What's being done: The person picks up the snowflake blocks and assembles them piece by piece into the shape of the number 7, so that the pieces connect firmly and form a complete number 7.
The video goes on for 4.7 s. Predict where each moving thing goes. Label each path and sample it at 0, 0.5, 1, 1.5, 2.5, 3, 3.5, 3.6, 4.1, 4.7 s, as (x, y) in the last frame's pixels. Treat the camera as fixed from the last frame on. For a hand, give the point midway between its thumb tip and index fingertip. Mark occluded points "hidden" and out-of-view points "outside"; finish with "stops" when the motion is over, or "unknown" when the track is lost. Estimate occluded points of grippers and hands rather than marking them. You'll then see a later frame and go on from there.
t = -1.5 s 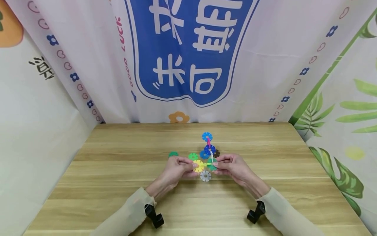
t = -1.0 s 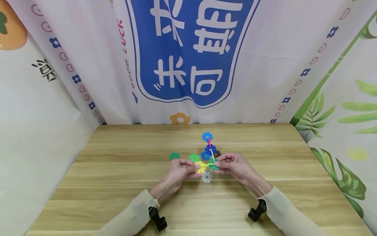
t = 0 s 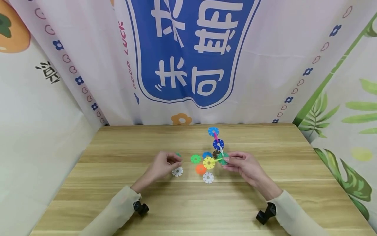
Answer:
white snowflake block: (177, 171) (178, 171) (177, 171) (177, 173) (196, 164) (199, 164) stops
left hand: (177, 163) (174, 170) (174, 171) (175, 175) (190, 164) (193, 167) stops

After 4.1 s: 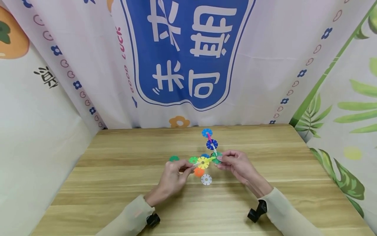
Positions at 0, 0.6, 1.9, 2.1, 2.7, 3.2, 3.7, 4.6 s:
multicolored snowflake block chain: (215, 151) (216, 151) (222, 151) stops
yellow snowflake block: (203, 163) (205, 162) (210, 162) (210, 162) (211, 161) stops
white snowflake block: (196, 165) (197, 165) (202, 164) stops
dark green snowflake block: (174, 159) (174, 159) (174, 159) (174, 159) (174, 159) (175, 160) (184, 165) (193, 166)
left hand: (189, 168) (191, 168) (170, 157) (170, 158) (171, 160) (173, 162) (179, 161) (187, 167)
right hand: (214, 158) (216, 157) (222, 156) stops

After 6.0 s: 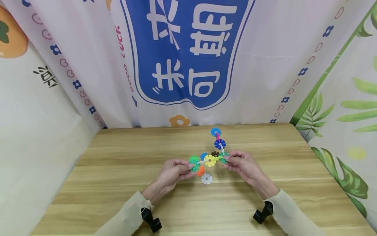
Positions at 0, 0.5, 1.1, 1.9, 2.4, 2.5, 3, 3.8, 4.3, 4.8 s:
multicolored snowflake block chain: (223, 151) (221, 153) (221, 154) (222, 146) (233, 145) (232, 145) (249, 141) stops
yellow snowflake block: (210, 161) (208, 163) (209, 164) (211, 156) (220, 156) (220, 156) (237, 151) stops
white snowflake block: (201, 163) (200, 165) (201, 166) (202, 159) (211, 161) (212, 160) (228, 155) stops
dark green snowflake block: (195, 167) (194, 169) (195, 169) (197, 164) (206, 164) (206, 164) (222, 157) stops
left hand: (187, 167) (187, 168) (186, 167) (190, 163) (199, 163) (199, 164) (185, 159) (190, 161) (189, 164) (189, 160)
right hand: (220, 158) (220, 160) (220, 160) (218, 152) (203, 167) (204, 167) (218, 160) stops

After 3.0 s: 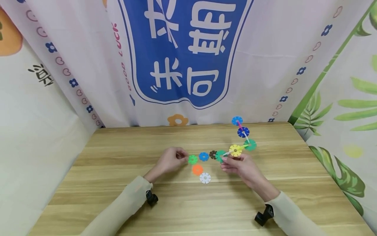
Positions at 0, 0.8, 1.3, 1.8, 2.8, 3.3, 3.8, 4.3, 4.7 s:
multicolored snowflake block chain: (248, 140) (250, 141) (249, 140) (248, 139) (239, 142) (238, 141) (236, 143) stops
yellow snowflake block: (236, 150) (237, 150) (236, 149) (236, 148) (227, 152) (226, 152) (225, 153) stops
white snowflake block: (227, 154) (228, 153) (227, 152) (227, 151) (219, 156) (218, 156) (216, 157) stops
dark green snowflake block: (221, 156) (223, 155) (222, 155) (221, 154) (213, 160) (212, 159) (210, 160) stops
light green snowflake block: (193, 159) (193, 160) (191, 161) (193, 162) (204, 164) stops
left hand: (183, 158) (189, 161) (187, 164) (187, 160) (196, 166) stops
right hand: (217, 160) (219, 159) (218, 158) (218, 158) (210, 163) stops

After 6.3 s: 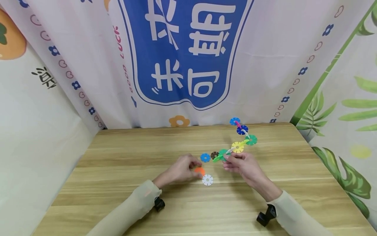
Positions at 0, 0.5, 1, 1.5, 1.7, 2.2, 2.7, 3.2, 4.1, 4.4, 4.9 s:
multicolored snowflake block chain: (249, 137) (250, 137) (250, 139) (249, 138) (249, 138) (248, 138) (245, 138) (242, 138) (243, 135) (246, 136) (256, 132)
yellow snowflake block: (237, 147) (238, 146) (238, 148) (238, 148) (237, 147) (235, 148) (234, 148) (232, 149) (233, 147) (237, 148) (246, 143)
white snowflake block: (229, 151) (229, 150) (230, 151) (229, 150) (229, 151) (227, 152) (225, 152) (223, 153) (226, 153) (229, 154) (238, 148)
dark green snowflake block: (224, 155) (223, 153) (224, 155) (223, 154) (222, 155) (221, 156) (220, 156) (217, 157) (221, 157) (224, 158) (233, 153)
light green snowflake block: (218, 158) (217, 157) (218, 158) (217, 158) (216, 158) (215, 160) (214, 160) (212, 161) (217, 161) (220, 161) (228, 157)
orange snowflake block: (200, 172) (200, 171) (197, 172) (200, 169) (202, 167) (205, 168) (205, 165) (205, 166) (210, 168) (213, 168) (221, 162)
right hand: (220, 158) (220, 157) (220, 158) (220, 157) (219, 158) (218, 159) (216, 160) (214, 162) (215, 164) (210, 169) (218, 163)

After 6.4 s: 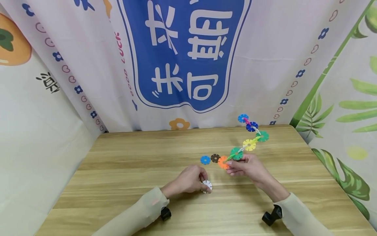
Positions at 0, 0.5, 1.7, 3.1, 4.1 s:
multicolored snowflake block chain: (260, 134) (258, 134) (248, 134) (237, 131) (252, 128)
yellow snowflake block: (249, 145) (247, 145) (238, 145) (231, 139) (244, 137)
white snowflake block: (242, 149) (240, 149) (230, 150) (226, 142) (238, 141)
dark green snowflake block: (237, 153) (235, 153) (226, 154) (221, 148) (232, 148)
light green snowflake block: (231, 157) (229, 157) (220, 158) (215, 152) (226, 152)
orange snowflake block: (224, 163) (222, 162) (213, 163) (211, 159) (221, 158)
white snowflake block: (207, 186) (208, 177) (205, 168) (204, 164) (214, 162)
left hand: (203, 187) (202, 176) (199, 170) (198, 164) (202, 161)
right hand: (221, 163) (220, 163) (211, 164) (208, 162) (214, 162)

